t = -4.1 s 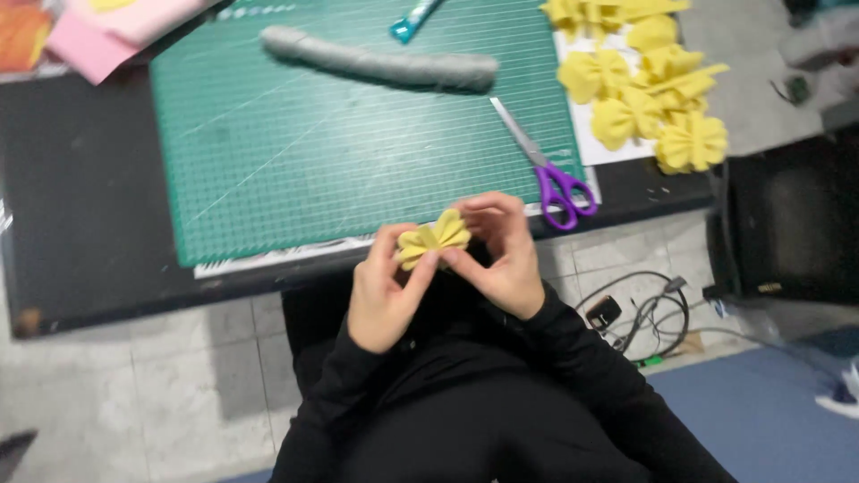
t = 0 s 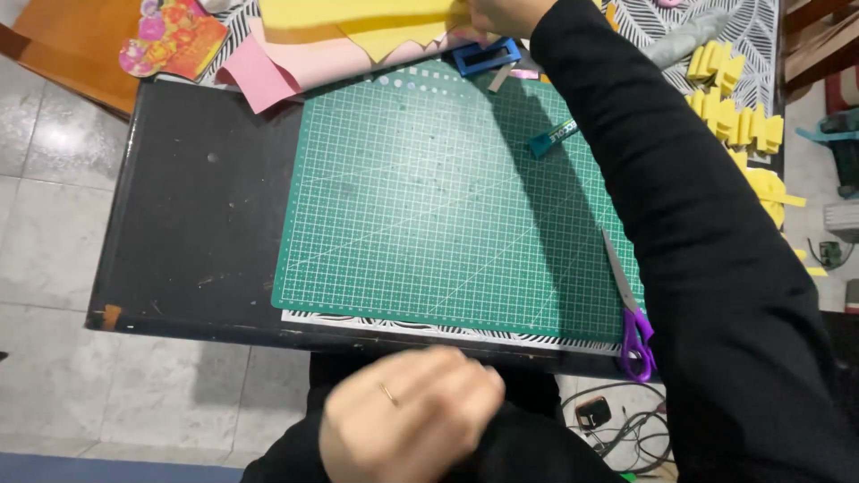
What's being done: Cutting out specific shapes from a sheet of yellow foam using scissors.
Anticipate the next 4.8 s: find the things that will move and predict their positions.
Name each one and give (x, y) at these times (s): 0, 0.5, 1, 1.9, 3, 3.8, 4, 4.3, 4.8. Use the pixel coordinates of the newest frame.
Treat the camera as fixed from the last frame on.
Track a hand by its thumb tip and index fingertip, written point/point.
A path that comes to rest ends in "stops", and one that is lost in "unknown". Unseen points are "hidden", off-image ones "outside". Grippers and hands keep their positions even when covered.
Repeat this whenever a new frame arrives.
yellow foam sheet with traced shapes: (383, 19) (350, 105) (302, 234) (448, 230) (443, 244) (440, 246) (438, 243) (426, 237) (424, 241)
purple-handled scissors: (631, 311) (631, 311) (631, 311) (631, 311) (631, 311) (613, 292) (610, 288) (568, 371) (536, 399)
left hand: (482, 384)/(496, 384) (449, 137)/(298, 74) (212, 191)/(236, 205) (431, 208)/(432, 171) (475, 393)/(479, 324) (493, 321)/(482, 281) (495, 316)/(480, 277) (501, 312)/(476, 269) (501, 326)/(486, 283)

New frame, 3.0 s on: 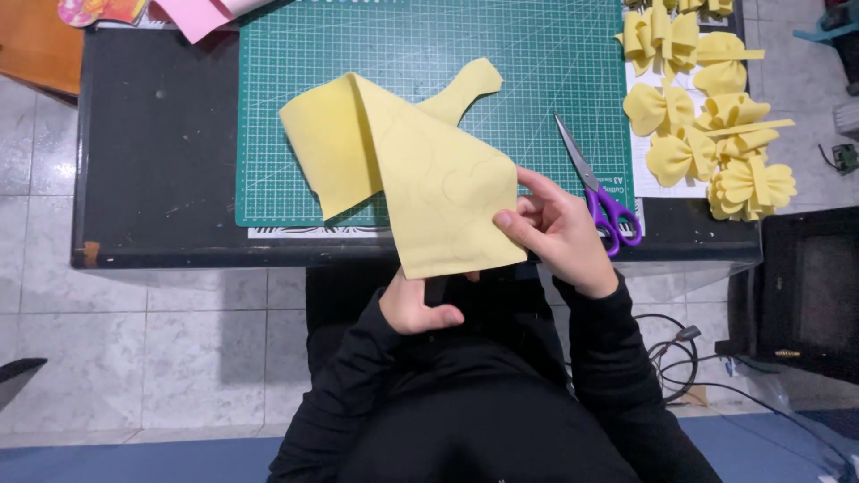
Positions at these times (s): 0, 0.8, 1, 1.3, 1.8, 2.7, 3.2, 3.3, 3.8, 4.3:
yellow foam sheet with traced shapes: (423, 174) (417, 173) (414, 169) (400, 163) (397, 164) (395, 174) (395, 176) (395, 176) (402, 182) (401, 182)
purple-handled scissors: (593, 190) (596, 194) (594, 191) (549, 268) (509, 287) (510, 290) (512, 296) (513, 297) (517, 296) (520, 299)
left hand: (469, 322)/(469, 255) (478, 244)/(466, 208) (480, 238)/(463, 203) (484, 232)/(457, 195) (484, 243)/(467, 205) (481, 259)/(475, 224) (477, 263)/(467, 217) (478, 265)/(463, 217) (481, 278)/(466, 227) (480, 275)/(465, 226)
right hand: (502, 219)/(501, 167) (612, 242)/(618, 184) (601, 231)/(612, 183) (508, 302)/(527, 282) (486, 349)/(481, 318) (486, 350)/(487, 325) (486, 355)/(495, 334) (488, 358)/(496, 337) (498, 362)/(499, 331) (505, 367)/(514, 340)

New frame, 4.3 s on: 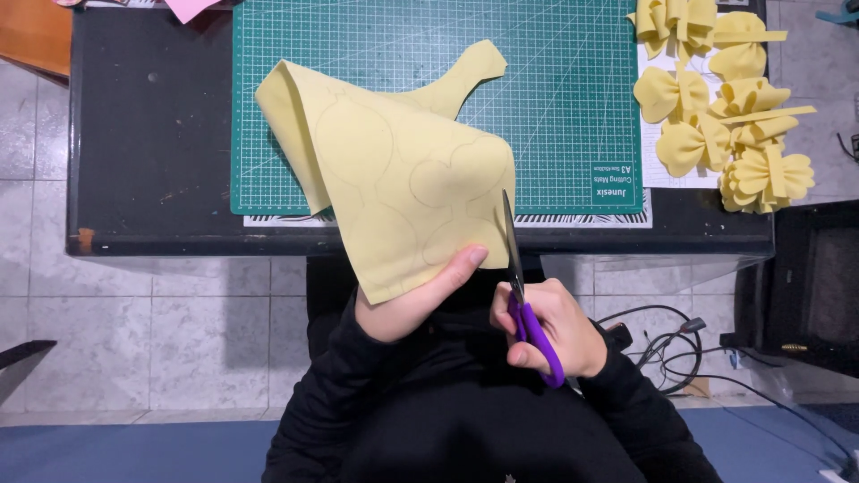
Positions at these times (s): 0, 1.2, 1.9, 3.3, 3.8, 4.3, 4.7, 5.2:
yellow foam sheet with traced shapes: (400, 172) (411, 181) (409, 183) (420, 184) (420, 185) (423, 186) stops
purple-handled scissors: (519, 298) (525, 293) (532, 296) (528, 287) stops
left hand: (482, 269)/(468, 217) (481, 276)/(484, 229) (476, 282)/(474, 226) (483, 281)/(470, 215) (479, 282)/(478, 230) (479, 286)/(479, 239) (479, 288)/(479, 241) (370, 320)/(446, 219)
right hand: (505, 365)/(517, 336) (529, 368)/(529, 327) (527, 366)/(549, 330) (536, 361)/(549, 315) (543, 361)/(563, 314) (543, 368)/(562, 310) (542, 367)/(566, 312) (544, 361)/(572, 313)

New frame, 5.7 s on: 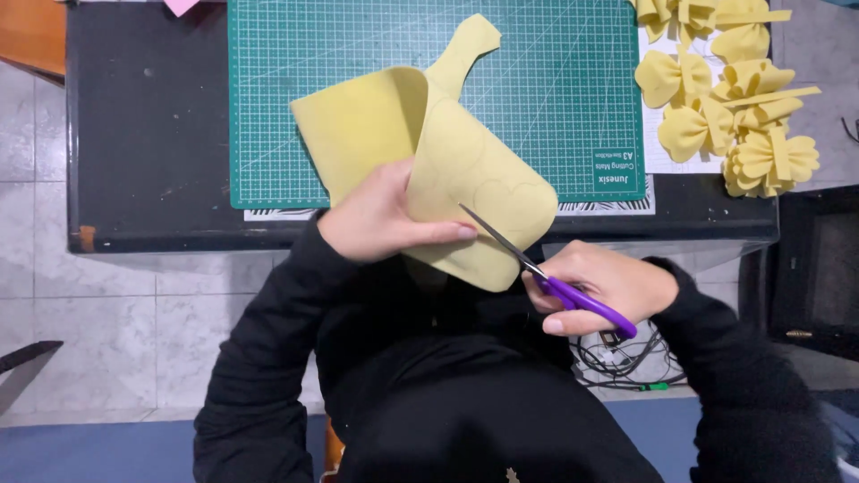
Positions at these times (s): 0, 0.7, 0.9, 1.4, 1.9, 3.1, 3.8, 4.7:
yellow foam sheet with traced shapes: (443, 168) (433, 172) (432, 178) (436, 182) (433, 185) (461, 185) (456, 202) (459, 212)
purple-handled scissors: (545, 278) (518, 250) (519, 252) (521, 252) (518, 251) (547, 230) (536, 215) (529, 223)
left hand: (468, 240)/(463, 196) (487, 254)/(461, 222) (489, 260)/(460, 228) (492, 265)/(464, 234) (489, 265)/(465, 233) (500, 230)/(481, 193) (498, 235)/(461, 200) (496, 239)/(449, 203)
right hand: (543, 329)/(573, 309) (485, 314)/(491, 308) (482, 320)/(485, 310) (480, 320)/(487, 305) (480, 315)/(478, 294) (521, 311)/(522, 294) (522, 298)/(521, 282) (549, 322)/(546, 306)

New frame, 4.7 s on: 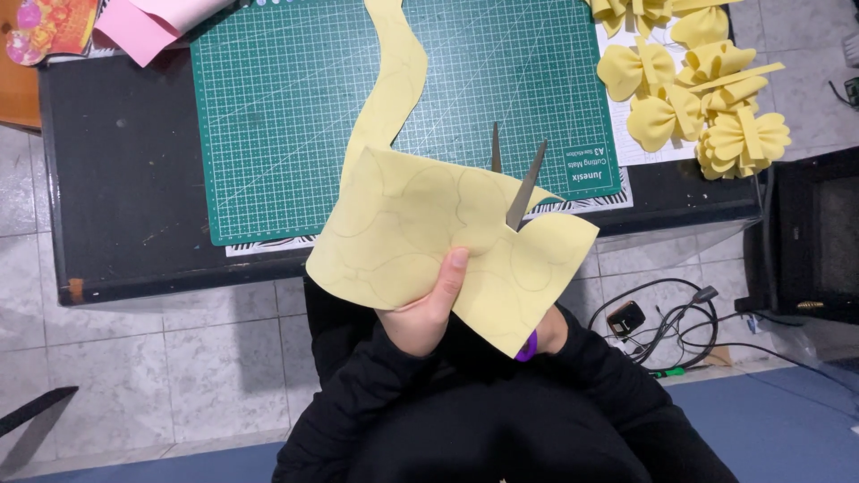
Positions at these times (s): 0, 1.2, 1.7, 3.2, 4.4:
purple-handled scissors: (514, 228) (510, 241) (510, 251) (516, 270) (522, 277)
left hand: (472, 255)/(422, 225) (465, 265)/(431, 234) (461, 277)/(437, 245) (442, 287)/(426, 240) (437, 303)/(418, 225)
right hand: (544, 326)/(540, 309) (546, 323)/(539, 304) (504, 319)/(498, 295) (510, 338)/(507, 304) (496, 298)/(521, 310)

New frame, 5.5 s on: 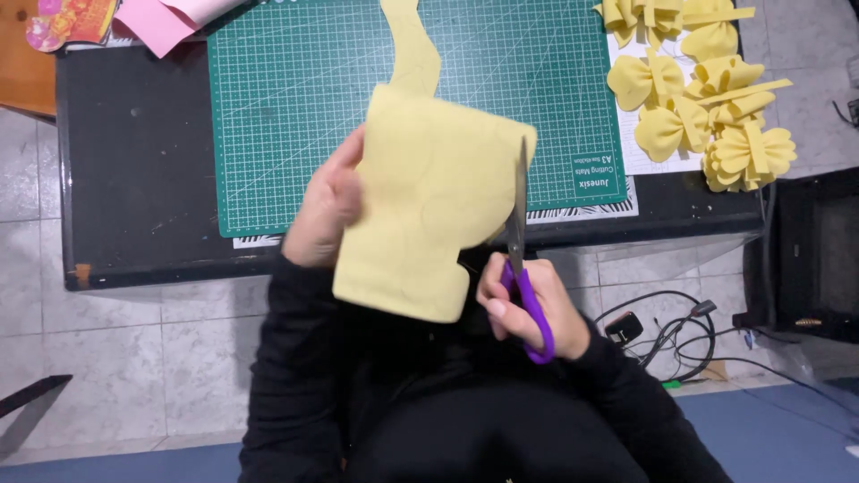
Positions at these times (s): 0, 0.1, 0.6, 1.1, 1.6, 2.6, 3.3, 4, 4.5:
yellow foam sheet with traced shapes: (429, 195) (431, 181) (412, 169) (418, 161) (407, 176) (401, 188) (404, 196) (407, 203) (411, 203)
purple-handled scissors: (517, 263) (508, 254) (471, 257) (471, 250) (473, 267) (483, 281) (489, 290) (494, 291) (505, 291)
left hand: (377, 211)/(389, 135) (334, 245)/(383, 175) (445, 247)/(422, 218) (452, 214)/(415, 190) (450, 226)/(414, 203) (450, 243)/(440, 233) (435, 259)/(425, 226) (437, 269)/(429, 234) (436, 272)/(429, 236)
right hand: (485, 306)/(504, 314) (475, 294)/(488, 304) (431, 299)/(455, 301) (434, 288)/(455, 290) (472, 324)/(452, 296) (480, 345)/(476, 323) (488, 358)/(493, 329) (497, 357)/(507, 323) (506, 358)/(530, 320)

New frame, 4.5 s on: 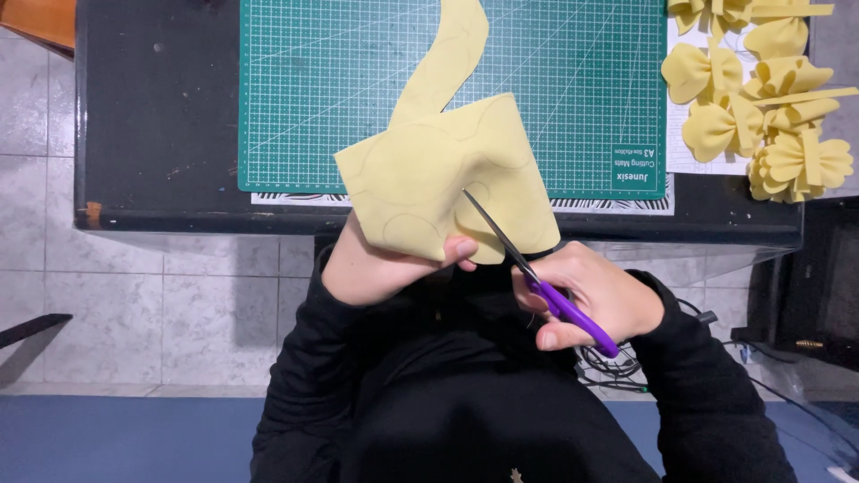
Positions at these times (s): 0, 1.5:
purple-handled scissors: (533, 279) (505, 274)
left hand: (465, 252)/(461, 214) (489, 247)/(449, 222)
right hand: (530, 347)/(553, 312) (510, 339)/(479, 310)

